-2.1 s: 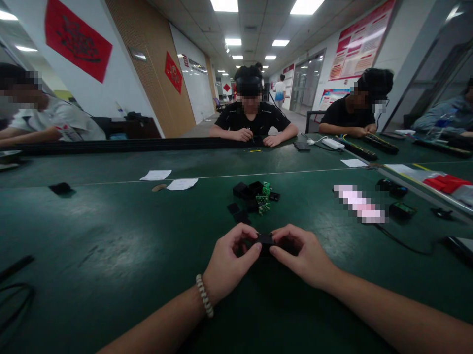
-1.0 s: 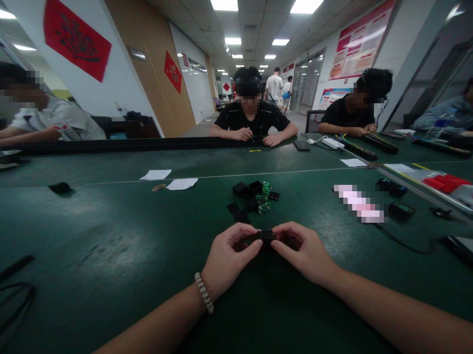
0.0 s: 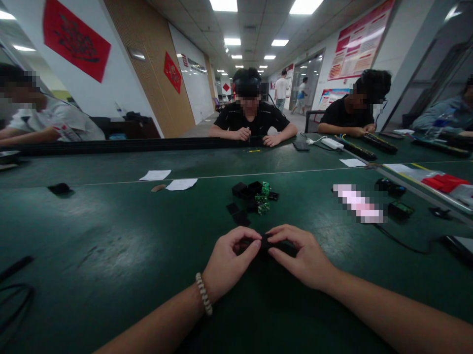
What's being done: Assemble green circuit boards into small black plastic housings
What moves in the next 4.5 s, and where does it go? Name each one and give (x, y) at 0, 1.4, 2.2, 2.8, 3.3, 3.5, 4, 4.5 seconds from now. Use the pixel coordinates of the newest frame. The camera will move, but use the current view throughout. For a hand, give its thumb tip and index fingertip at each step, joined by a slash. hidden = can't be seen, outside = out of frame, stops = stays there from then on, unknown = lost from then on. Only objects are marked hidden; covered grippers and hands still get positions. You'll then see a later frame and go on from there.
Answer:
right hand: (272, 251)/(266, 244) (274, 251)/(268, 234) (274, 251)/(268, 237) (273, 253)/(268, 240) (273, 255)/(268, 248) (273, 254)/(269, 246) (274, 249)/(271, 241) (274, 249)/(271, 241)

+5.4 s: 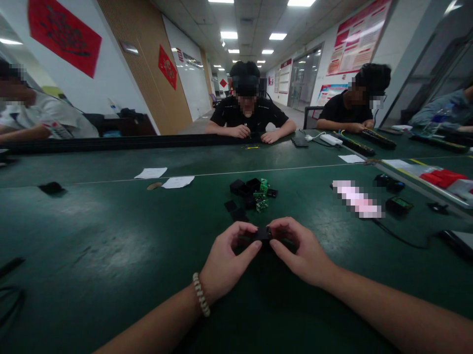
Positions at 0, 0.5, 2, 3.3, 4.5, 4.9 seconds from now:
small black plastic housing: (262, 234) (263, 236) (262, 236) (188, 195) (185, 204) (185, 204)
small black plastic housing: (245, 191) (245, 191) (245, 191) (245, 191) (245, 191) (260, 215)
left hand: (261, 245)/(259, 232) (262, 243)/(261, 232) (261, 247)/(258, 229) (192, 199)/(184, 194) (240, 195)/(245, 196) (258, 226)/(257, 220)

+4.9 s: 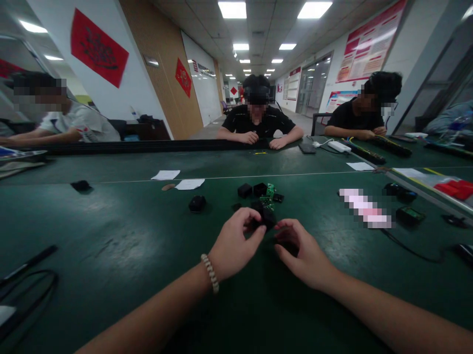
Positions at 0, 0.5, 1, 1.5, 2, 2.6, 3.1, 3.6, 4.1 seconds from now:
small black plastic housing: (266, 217) (269, 242) (269, 236) (264, 238) (262, 243) (268, 238) (268, 234) stops
left hand: (264, 228)/(263, 223) (270, 244)/(262, 232) (270, 250)/(263, 227) (274, 252)/(268, 230) (277, 260)/(269, 232) (271, 251)/(269, 232) (265, 233)/(261, 225) (259, 228)/(263, 230) (261, 230)/(263, 227)
right hand: (277, 248)/(275, 228) (274, 255)/(271, 238) (278, 243)/(274, 231) (280, 243)/(273, 237) (275, 249)/(272, 242) (280, 246)/(279, 233) (284, 237)/(281, 227) (283, 232)/(280, 234) (283, 233)/(283, 239)

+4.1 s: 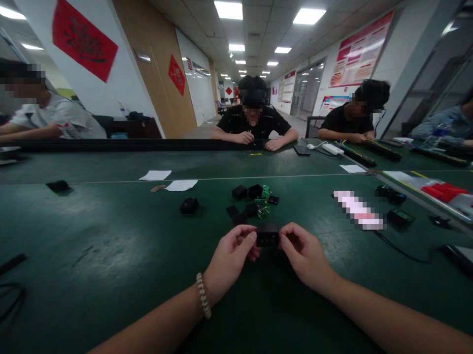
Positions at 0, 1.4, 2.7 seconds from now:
left hand: (256, 233)/(258, 230) (263, 244)/(260, 230) (261, 234)/(261, 232)
right hand: (279, 236)/(279, 242) (279, 241)/(279, 241) (276, 244)/(274, 229)

